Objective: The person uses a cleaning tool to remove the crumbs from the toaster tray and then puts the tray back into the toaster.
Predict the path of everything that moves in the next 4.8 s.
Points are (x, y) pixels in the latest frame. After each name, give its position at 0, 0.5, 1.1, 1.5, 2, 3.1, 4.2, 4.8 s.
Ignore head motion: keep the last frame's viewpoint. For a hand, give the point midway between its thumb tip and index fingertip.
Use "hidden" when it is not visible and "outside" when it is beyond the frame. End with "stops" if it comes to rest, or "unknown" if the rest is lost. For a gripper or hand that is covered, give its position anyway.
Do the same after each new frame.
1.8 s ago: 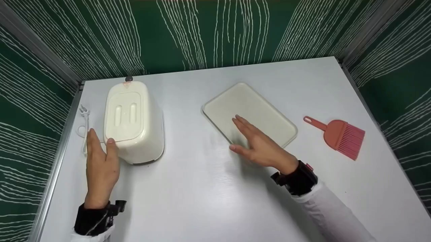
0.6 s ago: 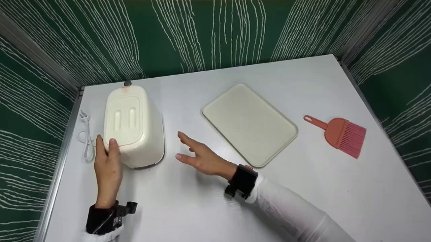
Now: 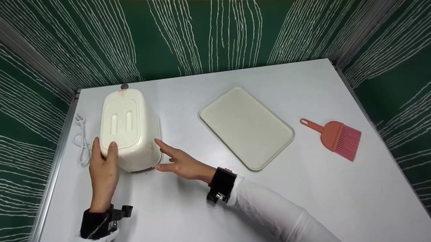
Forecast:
cream toaster: (130, 130) (129, 130) (130, 133) (132, 135) (132, 137) (134, 143) (135, 148) (136, 151)
left hand: (112, 137) (116, 137) (117, 142) (120, 145) (121, 147) (124, 157) (126, 162) (130, 167)
right hand: (165, 151) (162, 156) (164, 157) (166, 158) (169, 160) unknown

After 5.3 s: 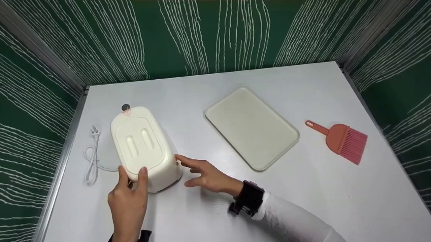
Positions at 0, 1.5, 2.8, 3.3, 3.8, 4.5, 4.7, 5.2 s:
left hand: (142, 165) (150, 162) (152, 164) stops
right hand: (189, 168) (186, 180) (186, 180) (187, 181) stops

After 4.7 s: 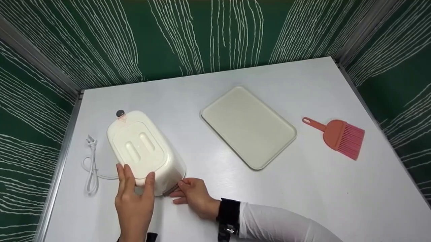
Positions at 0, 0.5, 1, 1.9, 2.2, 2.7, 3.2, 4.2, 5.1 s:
metal crumb tray with gray handle: (170, 190) (171, 191) (172, 192) (174, 193) (175, 193) (176, 195) (177, 197) (180, 201) (186, 202)
right hand: (186, 183) (187, 184) (187, 184) (190, 189) (191, 192) (192, 191) (195, 196) (204, 204) (212, 208)

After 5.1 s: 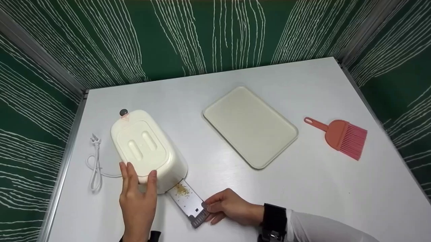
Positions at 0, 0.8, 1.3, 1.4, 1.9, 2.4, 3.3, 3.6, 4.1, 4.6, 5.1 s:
metal crumb tray with gray handle: (187, 200) (193, 203) (204, 205) (206, 203) (211, 191) (217, 173) (221, 153) (221, 146) (222, 142) stops
left hand: (151, 166) (151, 166) (151, 166) (150, 166) (151, 165) (159, 165) (195, 171) (212, 168) (231, 168) (228, 164) (225, 163)
right hand: (213, 207) (222, 210) (234, 210) (237, 209) (244, 200) (249, 187) (250, 174) (249, 169) (245, 165) (242, 166) (252, 158)

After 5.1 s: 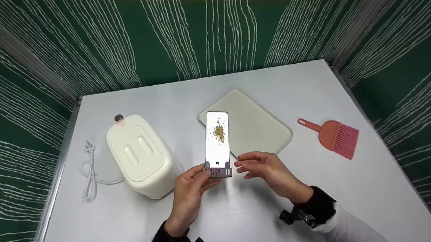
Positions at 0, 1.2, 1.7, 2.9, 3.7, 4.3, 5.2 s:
beige rectangular tray: (245, 130) (245, 130) (245, 130) (242, 134) (242, 140) (242, 143) (243, 149)
left hand: (221, 166) (215, 166) (213, 166) (210, 162) (208, 160) (205, 157) (206, 156)
right hand: (247, 161) (299, 127) (299, 129) (296, 143) (297, 158) (296, 165) (296, 174)

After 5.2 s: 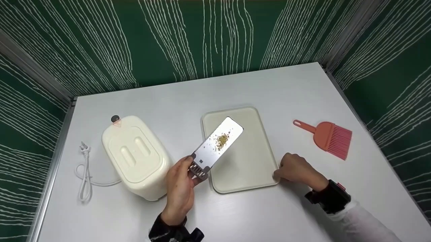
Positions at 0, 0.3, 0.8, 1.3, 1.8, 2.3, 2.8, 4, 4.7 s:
beige rectangular tray: (240, 149) (241, 150) (241, 152) (243, 155) stops
small red hand brush: (327, 136) (327, 136) (327, 136) (327, 136) (327, 136) (327, 136) (327, 136) (329, 134) (306, 136)
left hand: (203, 156) (203, 155) (208, 154) (208, 153) (209, 153) (208, 154) (211, 154) stops
right hand: (292, 174) (291, 177) (291, 181) (291, 186) (292, 189) (296, 161) (308, 132) (312, 127) (313, 109)

